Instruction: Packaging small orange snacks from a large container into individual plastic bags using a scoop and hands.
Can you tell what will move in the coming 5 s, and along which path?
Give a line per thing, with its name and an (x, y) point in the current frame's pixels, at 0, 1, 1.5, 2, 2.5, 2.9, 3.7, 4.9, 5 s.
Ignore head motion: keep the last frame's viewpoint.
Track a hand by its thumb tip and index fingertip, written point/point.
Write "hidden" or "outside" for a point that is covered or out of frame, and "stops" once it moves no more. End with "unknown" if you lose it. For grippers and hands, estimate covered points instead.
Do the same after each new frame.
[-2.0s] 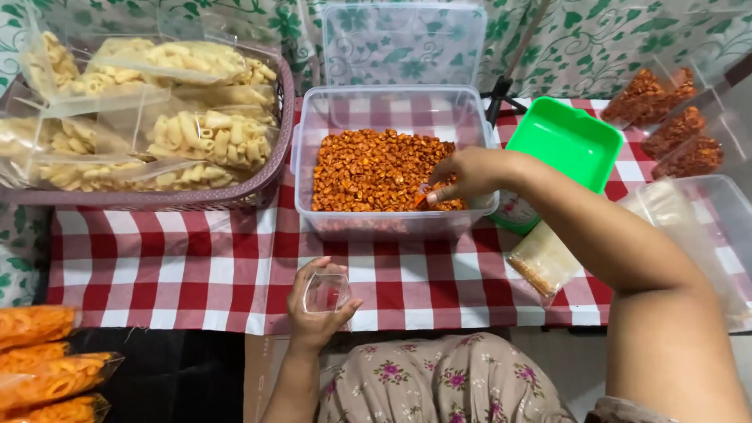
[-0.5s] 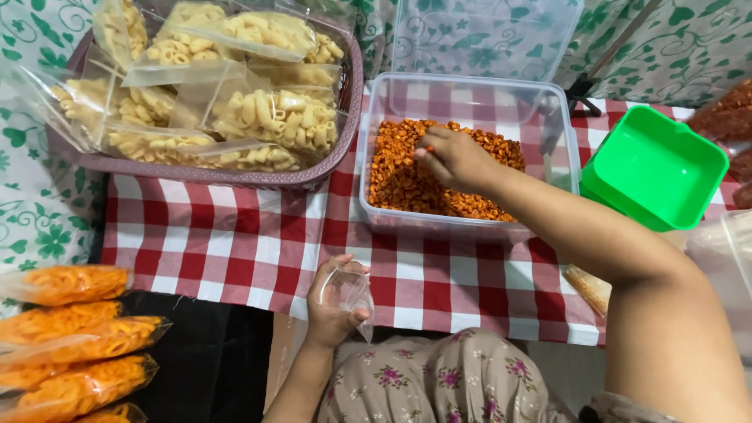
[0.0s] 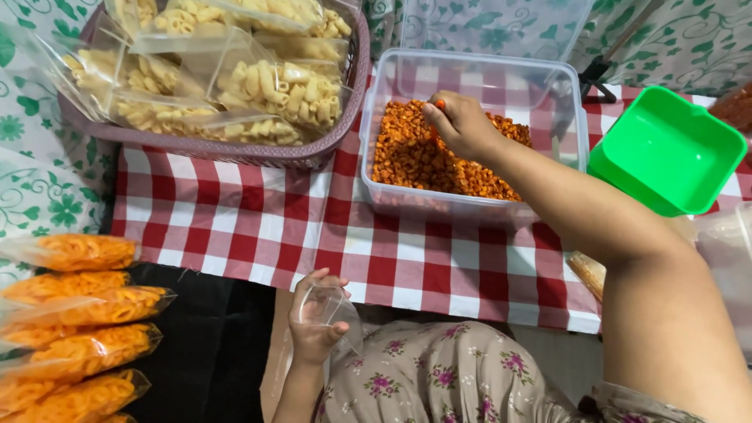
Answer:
orange plastic scoop: (436, 127) (407, 118) (414, 110) (413, 104) (427, 115) (433, 116) outside (467, 109) (465, 109)
small clear plastic bag: (331, 315) (371, 264) (366, 259) (361, 260) (365, 264) (398, 261) (497, 153) (423, 131) (426, 127)
left hand: (349, 332)/(326, 270) (341, 235)/(371, 222) (335, 233)/(369, 226) (337, 232)/(367, 219) (338, 243)/(373, 218) (384, 263)/(417, 191) (543, 102)/(544, 99) (464, 127)/(422, 77) (466, 130)/(427, 75)
right hand: (426, 107)/(435, 125) (406, 117)/(404, 125) (410, 111)/(414, 118) (406, 101)/(412, 116) (421, 83)/(421, 105) (447, 53)/(442, 77) outside (428, 131)/(430, 130) (426, 136)/(425, 132)

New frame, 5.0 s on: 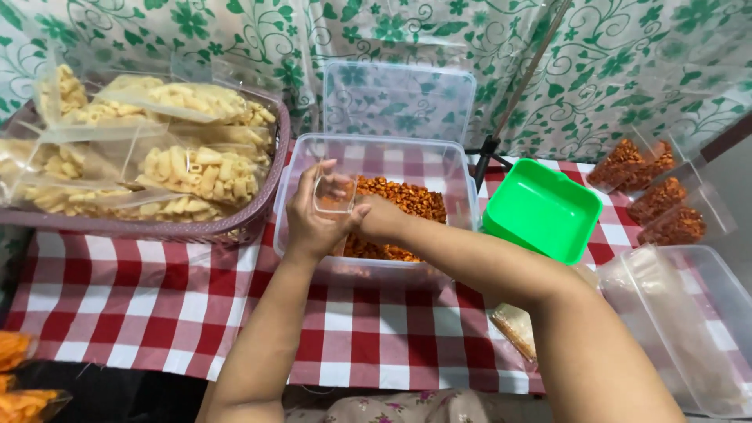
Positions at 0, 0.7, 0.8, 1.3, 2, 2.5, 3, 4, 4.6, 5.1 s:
orange plastic scoop: (380, 185) (375, 184) (376, 198) (424, 155) (429, 156) (408, 151) (418, 146) (435, 136) (424, 153) (408, 142)
small clear plastic bag: (335, 204) (330, 202) (330, 202) (344, 208) (401, 204) (339, 205) (320, 209) (334, 217) (394, 207) (355, 202)
left hand: (371, 206)/(333, 161) (364, 201)/(329, 160) (364, 201)/(330, 160) (378, 201)/(351, 160) (443, 190)/(414, 154) (373, 182)/(337, 148) (351, 212)/(308, 176) (366, 197)/(334, 160) (438, 190)/(405, 154) (399, 184)/(343, 133)
right hand: (346, 210)/(347, 205) (373, 157)/(368, 178) (380, 152)/(372, 172) (461, 89)/(449, 111) (430, 180)/(438, 176) (397, 107)/(404, 121) (351, 201)/(358, 207) (485, 62)/(468, 89) (433, 173)/(429, 173) (408, 94)/(407, 116)

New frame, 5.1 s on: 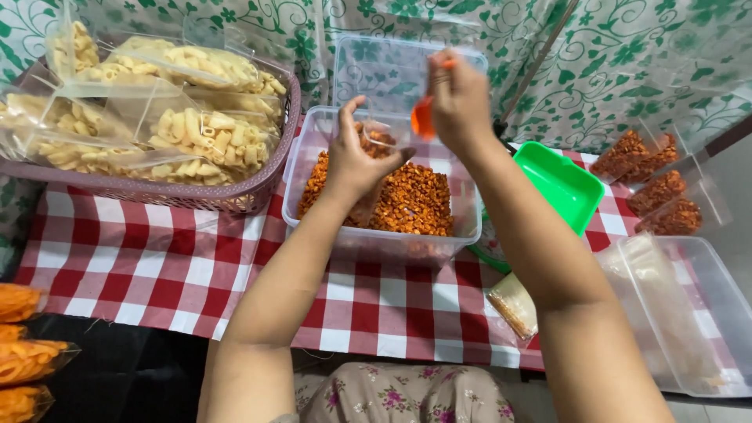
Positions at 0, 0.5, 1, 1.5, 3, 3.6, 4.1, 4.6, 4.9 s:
orange plastic scoop: (428, 106) (398, 137) (382, 154) (438, 134) hidden (398, 150) (457, 81) (413, 112) (406, 144)
small clear plastic bag: (370, 167) (363, 178) (357, 175) (364, 182) (337, 179) (341, 186) (370, 184) (373, 181) (341, 178)
left hand: (415, 150)/(362, 98) (390, 190)/(360, 155) (385, 184)/(353, 153) (394, 188)/(364, 147) (371, 183)/(334, 150) (370, 190)/(335, 158) (407, 188)/(374, 147) (395, 177)/(378, 143) (376, 178)/(341, 146)
right hand: (432, 56)/(428, 81) (348, 176)/(353, 188) (393, 120)/(383, 140) (486, 58)/(472, 83) (371, 151)/(369, 149) (420, 97)/(410, 119) (521, 8)/(498, 19) (394, 187)/(393, 177) (405, 156)/(403, 154)

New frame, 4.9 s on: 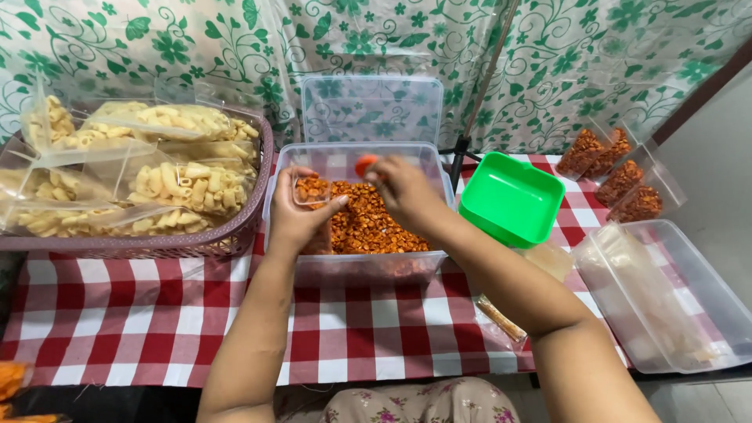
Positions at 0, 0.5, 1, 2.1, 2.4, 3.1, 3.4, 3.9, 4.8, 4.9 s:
orange plastic scoop: (368, 167) (361, 232) hidden (412, 254) stops
small clear plastic bag: (314, 207) (309, 212) (312, 212) (313, 212) (383, 182) (384, 198) (387, 197) (381, 192) (388, 190) (388, 190)
left hand: (347, 202)/(311, 177) (343, 215)/(303, 192) (344, 214)/(304, 193) (342, 210)/(302, 185) (412, 178)/(366, 150) (407, 179)/(397, 173) (412, 181)/(402, 173) (403, 172)/(394, 164) (417, 178)/(406, 167) (418, 179)/(406, 168)
right hand: (370, 177)/(368, 177) (355, 244)/(372, 246) (359, 253)/(383, 253) (422, 233)/(406, 215) (376, 232)/(384, 171) (377, 234)/(382, 205) (377, 233)/(382, 201) (371, 247)/(376, 211) (377, 234)/(381, 212) (373, 235)/(380, 216)

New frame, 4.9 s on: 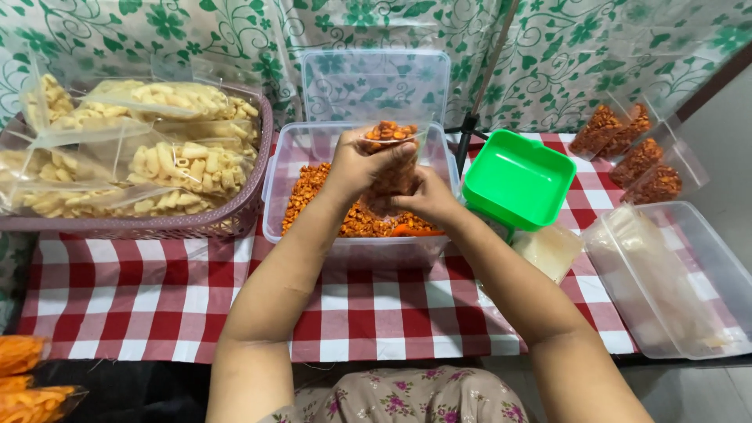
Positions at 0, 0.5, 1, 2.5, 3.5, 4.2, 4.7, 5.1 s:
small clear plastic bag: (390, 165) (392, 164) (391, 167) (383, 166) (481, 211) (461, 195) (455, 195) (454, 194)
left hand: (421, 151)/(408, 141) (419, 156)/(409, 138) (418, 154)/(406, 135) (411, 148)/(399, 126) (364, 241)/(351, 205) (279, 317)/(269, 298) (271, 331)/(260, 311) (277, 326)/(267, 307)
right hand: (376, 211)/(383, 192) (377, 204)/(384, 182) (383, 199)/(395, 177) (399, 167)/(405, 131) (458, 185)/(465, 154) (423, 185)/(444, 179) stops

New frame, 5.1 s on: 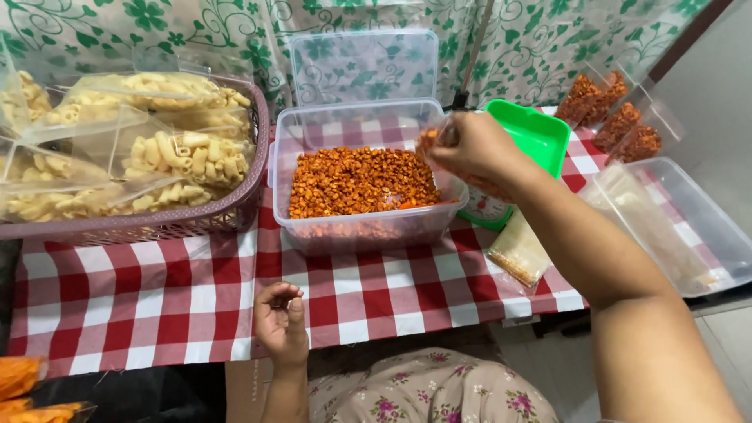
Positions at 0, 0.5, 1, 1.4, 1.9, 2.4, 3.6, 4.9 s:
small clear plastic bag: (458, 157) (459, 167) (458, 169) (460, 178) (460, 158) (439, 152) (393, 137) (499, 106)
left hand: (298, 302)/(286, 286) (301, 298)/(289, 284) (301, 298)/(290, 285) (300, 296)/(292, 283) (301, 298)/(293, 285) (300, 299)/(291, 287) (323, 231)/(312, 211) (441, 135)/(421, 85)
right hand: (431, 153)/(448, 142) (437, 165)/(451, 156) (443, 168)/(454, 161) (446, 177)/(455, 165) (447, 158)/(456, 148) (413, 147)/(425, 135) (391, 109)/(390, 88) (523, 58)/(531, 39)

